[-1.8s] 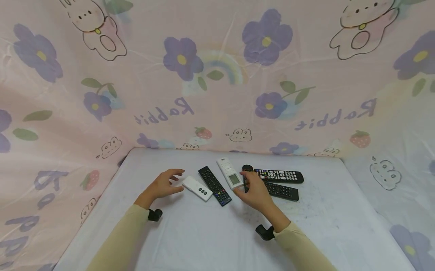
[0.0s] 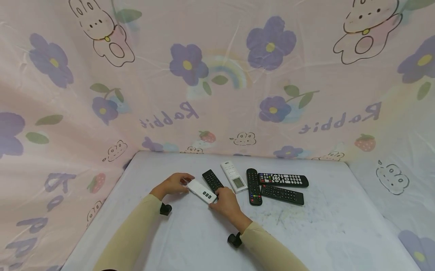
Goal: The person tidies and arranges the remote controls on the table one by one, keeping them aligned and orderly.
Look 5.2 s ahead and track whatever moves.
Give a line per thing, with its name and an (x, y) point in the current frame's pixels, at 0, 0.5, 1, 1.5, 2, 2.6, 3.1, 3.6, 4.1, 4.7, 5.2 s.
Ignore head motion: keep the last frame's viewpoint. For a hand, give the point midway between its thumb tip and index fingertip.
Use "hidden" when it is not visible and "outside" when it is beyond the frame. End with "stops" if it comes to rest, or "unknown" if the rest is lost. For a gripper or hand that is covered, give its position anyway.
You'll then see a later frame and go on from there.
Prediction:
small white remote with three dark buttons: (202, 191) (201, 191) (201, 191) (201, 192) (201, 192) (200, 194) (200, 196) (193, 200) (186, 202) (184, 204) (183, 205)
left hand: (193, 186) (193, 186) (193, 186) (192, 186) (191, 189) (188, 195) (188, 204) (185, 212) (182, 214) stops
right hand: (214, 203) (213, 201) (213, 202) (211, 204) (212, 202) (216, 197) (216, 193) (209, 193) (199, 191) (191, 192) (190, 193)

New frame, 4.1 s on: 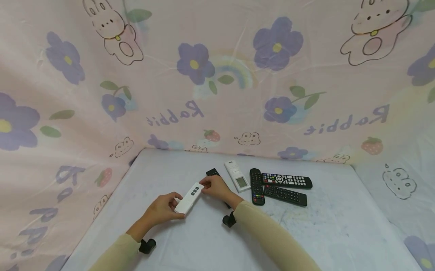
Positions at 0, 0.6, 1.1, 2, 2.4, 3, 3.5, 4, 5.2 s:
long black remote with colored buttons: (213, 173) (213, 173) (213, 173) (213, 173) (213, 173) (213, 173) (221, 184) stops
left hand: (185, 210) (182, 212) (182, 211) (185, 195) (192, 187) (205, 179) (209, 175) (210, 175) (215, 175)
right hand: (202, 189) (195, 190) (194, 191) (205, 191) (219, 193) (232, 196) (234, 202) stops

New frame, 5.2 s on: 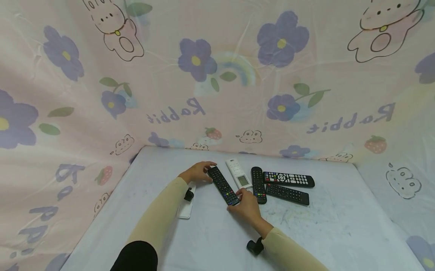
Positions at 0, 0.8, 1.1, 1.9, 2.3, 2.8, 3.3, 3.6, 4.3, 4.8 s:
left hand: (216, 173) (215, 175) (214, 175) (211, 174) (210, 173) (209, 175) (205, 180) (205, 182) (204, 191) (203, 199)
right hand: (234, 203) (233, 204) (234, 203) (236, 199) (239, 195) (243, 192) (244, 192) (245, 190) (248, 185) (244, 185)

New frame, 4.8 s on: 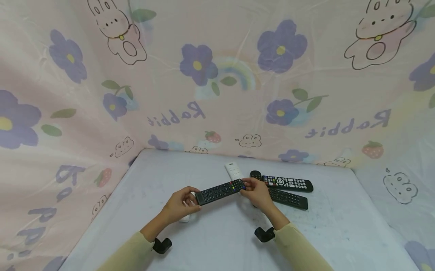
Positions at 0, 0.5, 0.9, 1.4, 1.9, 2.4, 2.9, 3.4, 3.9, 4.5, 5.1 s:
long black remote with colored buttons: (221, 192) (219, 197) (216, 201) (211, 203) (205, 205) (202, 206) (201, 207) stops
left hand: (202, 201) (204, 213) (203, 221) (200, 227) (196, 229) (195, 232) (194, 232) (194, 232) (192, 232) (191, 231) (188, 219)
right hand: (243, 188) (239, 187) (233, 187) (225, 187) (218, 187) (213, 189) (209, 188) (208, 189) (207, 190) (207, 190) (211, 189)

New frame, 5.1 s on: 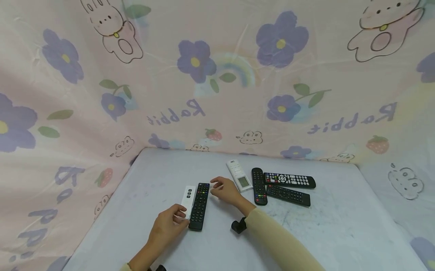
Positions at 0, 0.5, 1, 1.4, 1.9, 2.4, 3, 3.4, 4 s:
left hand: (189, 218) (201, 201) (217, 179) (227, 170) (230, 164) (230, 166) (231, 167) (232, 167) (229, 164)
right hand: (212, 188) (227, 187) (243, 188) (249, 188) (248, 187) (246, 187) (245, 187) stops

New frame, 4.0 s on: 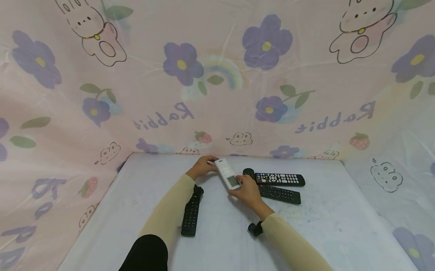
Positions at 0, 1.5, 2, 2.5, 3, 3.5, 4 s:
white air-conditioner remote with display: (228, 174) (225, 178) (221, 181) (218, 183) (217, 184) (216, 186) (214, 189)
left hand: (220, 166) (214, 172) (208, 177) (202, 183) (200, 187) (199, 191) (200, 196)

